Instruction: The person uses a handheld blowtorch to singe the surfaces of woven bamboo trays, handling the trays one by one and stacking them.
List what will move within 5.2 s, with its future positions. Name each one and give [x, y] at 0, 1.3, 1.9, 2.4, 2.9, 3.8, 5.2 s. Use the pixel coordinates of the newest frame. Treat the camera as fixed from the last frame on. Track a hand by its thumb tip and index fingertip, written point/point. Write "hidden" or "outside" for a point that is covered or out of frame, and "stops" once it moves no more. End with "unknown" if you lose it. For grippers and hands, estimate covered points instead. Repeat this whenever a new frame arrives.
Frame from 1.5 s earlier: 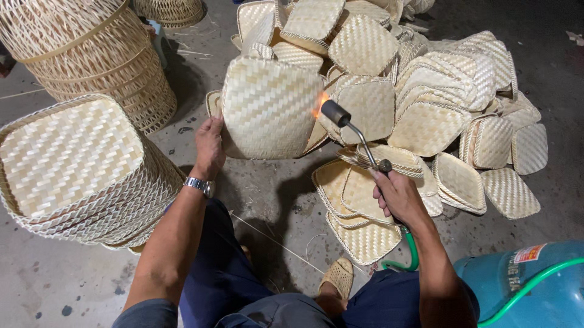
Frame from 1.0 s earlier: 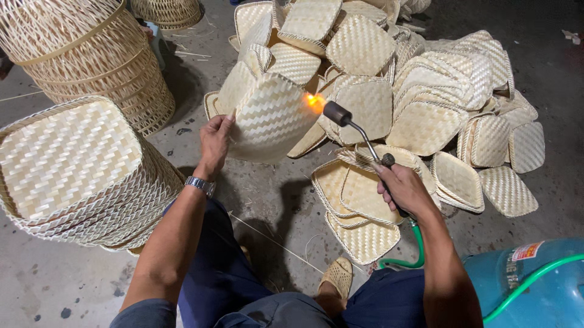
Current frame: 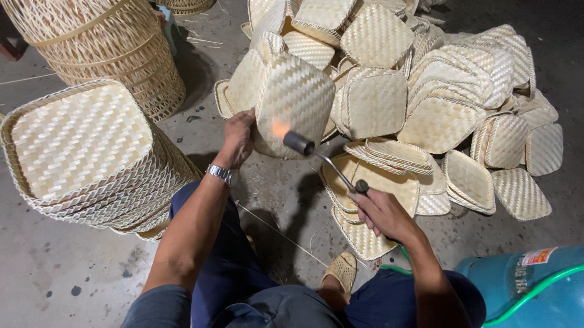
handheld gas blowtorch: [342, 178] [369, 147] [355, 120] [404, 136] [386, 135] [323, 177] [355, 158]
square woven bamboo tray: [294, 106] [261, 86] [299, 113] [323, 143] [323, 195] [278, 117] [266, 110]
left hand: [252, 112]/[259, 114] [257, 145]/[263, 135] [290, 174]/[295, 161] [326, 196]/[330, 178] [281, 151]/[289, 154] [244, 141]/[245, 136] [231, 136]/[232, 132]
right hand: [356, 193]/[361, 210] [377, 165]/[381, 184] [352, 141]/[354, 155] [376, 155]/[383, 165] [376, 163]/[382, 168] [330, 198]/[343, 212] [361, 175]/[372, 192]

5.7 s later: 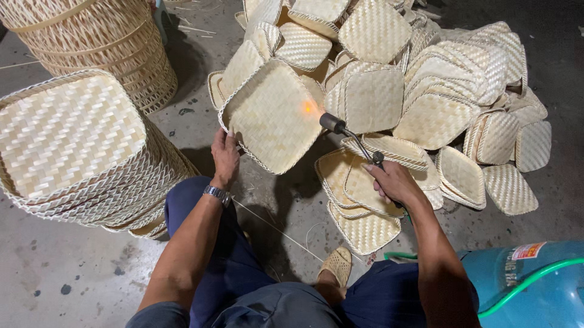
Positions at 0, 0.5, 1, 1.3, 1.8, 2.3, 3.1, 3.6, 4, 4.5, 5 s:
handheld gas blowtorch: [362, 149] [346, 127] [378, 127] [404, 126] [412, 126] [429, 127] [433, 138] [456, 134] [480, 134] [477, 136] [460, 139]
square woven bamboo tray: [272, 117] [287, 136] [283, 96] [172, 45] [71, 110] [83, 114] [72, 133] stops
square woven bamboo tray: [371, 189] [371, 189] [371, 189] [371, 189] [371, 189] [371, 189] [371, 189] [371, 189] [371, 189] [345, 177] [300, 194]
left hand: [231, 130]/[232, 123] [243, 134]/[245, 128] [228, 116]/[231, 114] [93, 90]/[51, 79] [20, 157]/outside [40, 170]/outside [150, 157]/[121, 138] [340, 181]/[333, 178] [386, 169]/[396, 140] [347, 209]/[347, 201] [302, 209]/[284, 198]
right hand: [366, 165]/[378, 185] [351, 145]/[361, 163] [381, 153]/[385, 170] [404, 146]/[406, 161] [409, 146]/[411, 158] [424, 145]/[423, 157] [428, 155]/[427, 168] [450, 157]/[443, 173] [470, 151]/[460, 169] [468, 162]/[458, 169] [454, 162]/[446, 176]

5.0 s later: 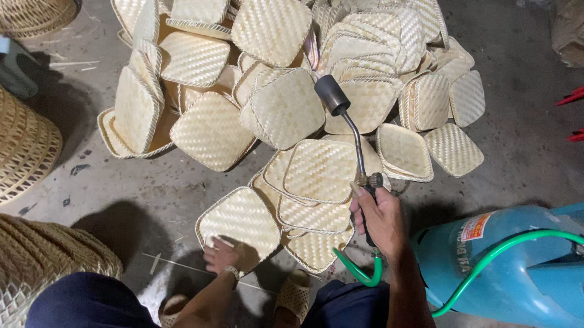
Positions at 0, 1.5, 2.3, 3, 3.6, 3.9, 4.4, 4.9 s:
handheld gas blowtorch: [360, 159] [206, 214] [249, 189] [267, 203] [254, 222] [235, 210] [261, 173] [263, 172]
square woven bamboo tray: [238, 230] [194, 182] [194, 185] [179, 172] [146, 158] [169, 163] [209, 188] [227, 227]
left hand: [243, 246]/[221, 239] [167, 216]/[164, 202] [162, 219]/[160, 204] [152, 214]/[148, 200] [134, 210]/[130, 199] [151, 213]/[146, 201] [190, 238]/[193, 229] [144, 226]/[160, 212]
right hand: [358, 190]/[355, 205] [219, 241]/[237, 249] [255, 211]/[268, 221] [272, 224]/[285, 235] [265, 241]/[282, 253] [244, 233]/[259, 245] [241, 202]/[259, 207] [261, 207]/[272, 207]

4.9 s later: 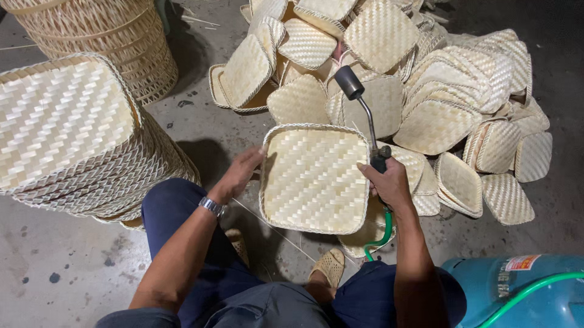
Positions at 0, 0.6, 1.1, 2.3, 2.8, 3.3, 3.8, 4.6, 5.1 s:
handheld gas blowtorch: [373, 138] [340, 154] [318, 176] [353, 159] [356, 154] [368, 160] [384, 146] [362, 156] [360, 167]
square woven bamboo tray: [315, 179] [286, 142] [244, 97] [258, 114] [267, 133] [278, 139] [306, 150] [308, 164] [274, 160]
left hand: [259, 153]/[264, 150] [247, 146]/[249, 145] [215, 131]/[214, 130] [215, 126]/[216, 125] [223, 123]/[223, 117] [241, 123]/[246, 109] [277, 115]/[292, 102] [304, 118]/[305, 130] [280, 141]/[281, 142]
right hand: [361, 167]/[367, 170] [345, 177]/[349, 191] [328, 201]/[342, 211] [358, 178]/[365, 196] [359, 172]/[364, 190] [373, 177]/[374, 196] [365, 181]/[369, 173] [340, 184]/[351, 183] [357, 188]/[360, 199]

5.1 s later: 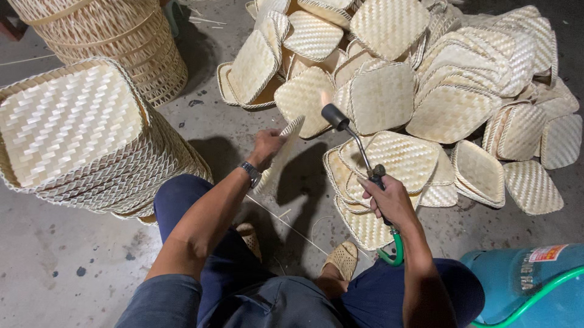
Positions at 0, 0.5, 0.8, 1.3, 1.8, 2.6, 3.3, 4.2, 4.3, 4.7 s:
handheld gas blowtorch: [366, 159] [333, 165] [343, 153] [374, 147] [394, 153] [367, 164] [366, 140] [329, 159] [330, 160] [344, 164]
square woven bamboo tray: [280, 155] [276, 138] [270, 134] [266, 119] [262, 100] [248, 67] [271, 95] [263, 103] [259, 102] [251, 103]
left hand: [286, 136]/[286, 137] [252, 129]/[258, 129] [238, 130]/[242, 135] [210, 111]/[218, 111] [194, 105]/[206, 97] [188, 99]/[204, 86] [217, 113]/[229, 109] [235, 117]/[242, 112] [230, 116]/[237, 108] [215, 114]/[220, 107]
right hand: [363, 180]/[367, 191] [341, 184]/[348, 197] [347, 173]/[355, 189] [379, 171]/[385, 188] [400, 178]/[406, 197] [377, 187]/[384, 205] [370, 162]/[377, 179] [341, 180]/[352, 191] [342, 183]/[353, 194] [353, 187]/[366, 195]

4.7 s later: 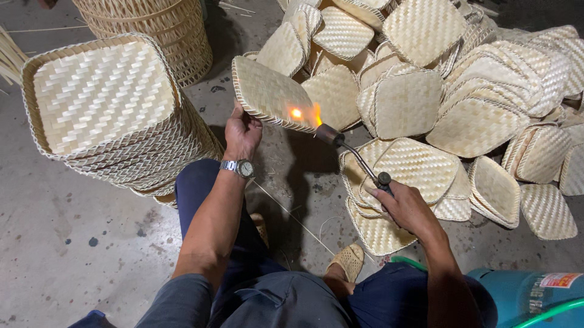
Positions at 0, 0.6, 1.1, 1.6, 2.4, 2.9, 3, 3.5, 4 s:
handheld gas blowtorch: [365, 166] [357, 169] [376, 164] [411, 148] [421, 150] [420, 149] [420, 148] [415, 147] [430, 139]
square woven bamboo tray: [275, 95] [277, 95] [296, 91] [307, 44] [118, 71] [112, 79] [106, 77] [109, 82] [120, 97]
left hand: [239, 102]/[244, 96] [244, 107]/[252, 101] [255, 108]/[263, 103] [273, 87]/[276, 83] [74, 128]/[86, 124] [60, 139]/[78, 136] [49, 139]/[69, 136] [48, 148]/[72, 140] [177, 130]/[145, 89]
right hand: [372, 190]/[383, 199] [366, 190]/[376, 209] [378, 181]/[384, 198] [409, 174]/[412, 192] [419, 174]/[419, 188] [420, 179]/[422, 191] [419, 179]/[422, 191] [415, 178]/[416, 186] [426, 168]/[426, 181]

